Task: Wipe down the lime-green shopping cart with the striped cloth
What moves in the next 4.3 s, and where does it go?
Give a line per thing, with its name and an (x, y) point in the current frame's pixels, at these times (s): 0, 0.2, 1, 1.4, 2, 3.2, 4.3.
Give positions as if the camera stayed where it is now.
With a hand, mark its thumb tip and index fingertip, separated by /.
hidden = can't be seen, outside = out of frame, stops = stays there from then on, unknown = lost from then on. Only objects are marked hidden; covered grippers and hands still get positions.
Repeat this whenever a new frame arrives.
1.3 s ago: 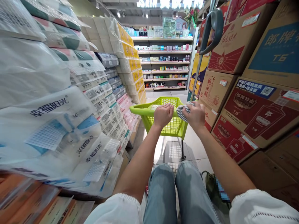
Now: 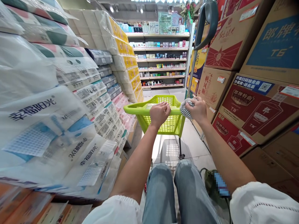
lime-green shopping cart: (163, 116) (163, 116) (160, 115) (163, 117) (167, 116) (169, 116) (175, 118)
striped cloth: (186, 109) (182, 110) (182, 113) (181, 116) (176, 114) (175, 116) (171, 110)
left hand: (170, 106)/(171, 106) (170, 106)/(172, 106) (161, 106)/(164, 106) (173, 107)/(171, 113) (170, 108)/(167, 116) (165, 109)/(161, 118) (166, 106)/(164, 112)
right hand: (187, 103)/(187, 102) (182, 105)/(184, 104) (180, 106)/(180, 107) (182, 112)/(181, 109) (178, 115)/(177, 110) (176, 119)/(175, 113) (170, 107)/(170, 104)

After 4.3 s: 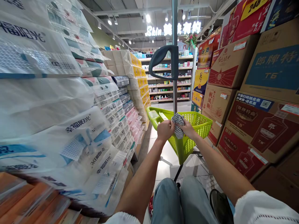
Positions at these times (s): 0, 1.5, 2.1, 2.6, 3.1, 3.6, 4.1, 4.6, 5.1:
lime-green shopping cart: (181, 132) (187, 127) (187, 128) (188, 128) (186, 129) (183, 129) (181, 128) stops
striped cloth: (178, 125) (177, 105) (174, 107) (172, 114) (171, 113) (171, 121) (170, 125) (171, 127) (175, 125)
left hand: (173, 122)/(172, 127) (173, 99)/(171, 93) (171, 99)/(172, 96) (169, 95)/(168, 90) (167, 105)/(168, 101) (166, 109)/(168, 105) (166, 121)/(167, 117) (167, 122)/(165, 126) (168, 122)/(166, 125)
right hand: (177, 122)/(177, 119) (175, 100)/(175, 97) (171, 104)/(171, 101) (169, 113)/(170, 109) (167, 109)/(170, 105) (167, 117)/(168, 113) (168, 124)/(169, 119) (174, 128)/(171, 122) (175, 124)/(178, 117)

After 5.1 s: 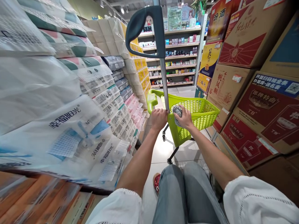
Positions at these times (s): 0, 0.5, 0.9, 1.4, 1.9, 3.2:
lime-green shopping cart: (185, 116) (183, 116) (183, 116) (182, 115) (180, 116) (175, 116)
striped cloth: (178, 114) (175, 117) (175, 117) (178, 117) (174, 118) (168, 119)
left hand: (169, 111)/(167, 114) (166, 112)/(164, 115) (166, 112)/(164, 115) (165, 113)/(164, 114) (159, 121)/(151, 116) (160, 120)/(161, 118)
right hand: (177, 113)/(180, 105) (177, 113)/(176, 111) (177, 112)/(176, 111) (178, 113)/(178, 111) (175, 115)/(175, 112) (165, 125)/(162, 121)

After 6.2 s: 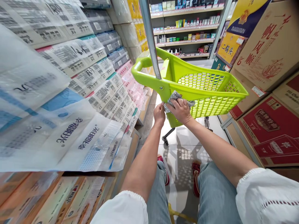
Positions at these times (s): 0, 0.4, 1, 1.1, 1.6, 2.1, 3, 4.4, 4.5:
striped cloth: (175, 101) (180, 113) (181, 105) (181, 103) (187, 105) (193, 96) (192, 96) (187, 93) (191, 94)
right hand: (171, 109)/(167, 105) (171, 120)/(169, 118) (174, 110)/(171, 107) (174, 107)/(171, 104) (176, 109)/(173, 107) (189, 99)/(186, 95) (192, 97)/(190, 92) (192, 88)/(191, 82) (196, 89)/(195, 83)

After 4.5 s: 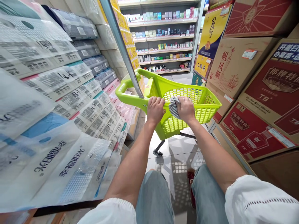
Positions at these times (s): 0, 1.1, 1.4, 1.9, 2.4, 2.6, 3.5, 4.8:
lime-green shopping cart: (174, 104) (170, 109) (170, 109) (170, 108) (170, 106) (169, 105) stops
striped cloth: (175, 107) (168, 111) (170, 113) (176, 114) (177, 113) (175, 120) (174, 117) (177, 127)
left hand: (164, 104)/(166, 103) (158, 108)/(161, 106) (157, 108)/(160, 105) (168, 125)/(167, 122) (165, 126)/(165, 126) (164, 126)/(165, 127) (165, 123)/(165, 123) (165, 122)/(165, 123)
right hand: (178, 102)/(177, 98) (171, 107)/(172, 102) (172, 108)/(172, 103) (179, 110)/(179, 104) (175, 120)/(170, 115) (173, 124)/(167, 121) (171, 121)/(168, 117) (171, 130)/(168, 129)

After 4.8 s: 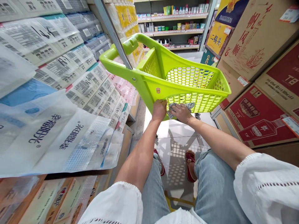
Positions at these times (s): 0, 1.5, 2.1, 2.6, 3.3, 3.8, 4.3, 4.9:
striped cloth: (180, 109) (180, 110) (180, 100) (183, 99) (186, 94) (185, 109) (186, 97) (187, 101)
left hand: (167, 102)/(167, 104) (166, 102)/(165, 104) (166, 102)/(165, 104) (171, 104)/(170, 104) (175, 100)/(177, 102) (176, 100)/(176, 100) stops
right hand: (173, 112)/(171, 111) (173, 113)/(171, 112) (177, 103)/(173, 101) (180, 102)/(175, 99) (186, 98)/(182, 94) (183, 110)/(180, 109) (185, 99)/(182, 96) (184, 102)/(181, 99)

